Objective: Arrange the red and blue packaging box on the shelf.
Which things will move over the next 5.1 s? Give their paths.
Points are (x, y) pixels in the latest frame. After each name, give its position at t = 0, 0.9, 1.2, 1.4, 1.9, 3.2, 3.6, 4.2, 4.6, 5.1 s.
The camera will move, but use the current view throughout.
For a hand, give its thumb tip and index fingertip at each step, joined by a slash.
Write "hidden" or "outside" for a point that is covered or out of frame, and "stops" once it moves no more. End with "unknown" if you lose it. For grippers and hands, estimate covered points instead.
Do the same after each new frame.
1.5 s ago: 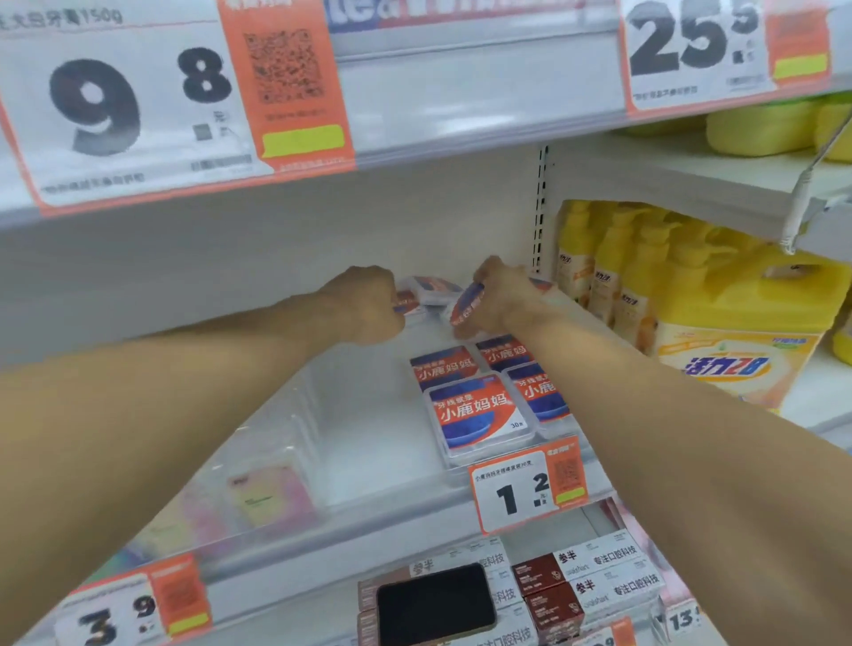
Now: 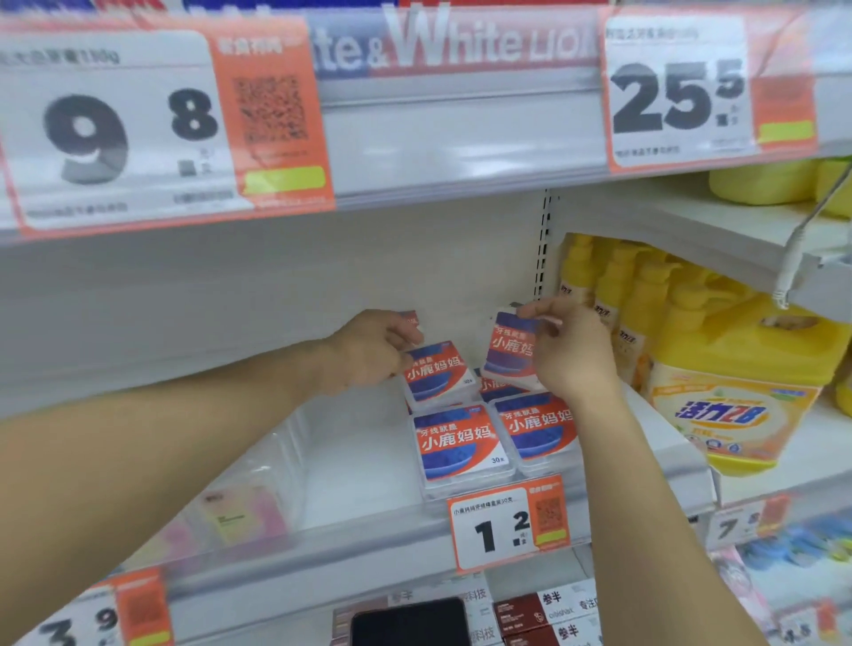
red and blue floss pick box: (514, 349) (504, 369) (503, 370) (505, 370) (498, 367) stops
red and blue floss pick box: (399, 325) (399, 325) (399, 325) (399, 325) (399, 325) (407, 330) (457, 435) (446, 437) stops
red and blue floss pick box: (520, 321) (520, 321) (520, 321) (520, 321) (520, 321) (534, 383) (564, 400) (552, 392) (575, 388) (574, 396)
left hand: (415, 362)/(419, 346) (446, 376)/(426, 371) (447, 378)/(430, 374) (448, 393)/(431, 382) (448, 378)/(421, 385) (383, 327)/(380, 327) (450, 445)/(454, 400) (477, 488)/(438, 452) (474, 485)/(437, 450) (475, 483)/(439, 437)
right hand: (547, 332)/(523, 307) (538, 356)/(512, 329) (517, 366)/(516, 336) (518, 371)/(517, 341) (531, 349)/(537, 324) (547, 354)/(570, 342) (604, 361)/(612, 372) (559, 359)/(578, 360) (616, 371)/(673, 360) (575, 383)/(615, 362)

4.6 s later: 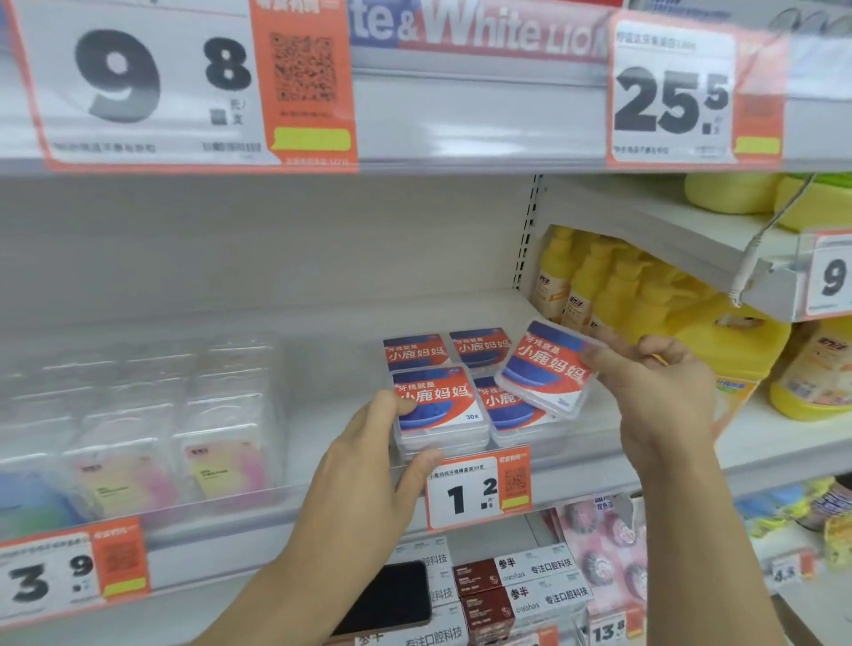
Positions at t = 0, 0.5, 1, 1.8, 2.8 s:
red and blue floss pick box: (549, 368) (546, 376) (520, 392) stops
left hand: (450, 451)/(418, 417) (451, 449)/(422, 405) (447, 454)/(421, 401) (452, 447)/(426, 396) (443, 458)/(406, 386)
right hand: (586, 355)/(636, 348) (548, 365)/(584, 348) (528, 445)/(525, 375) (529, 439)/(524, 370) (533, 426)/(563, 346)

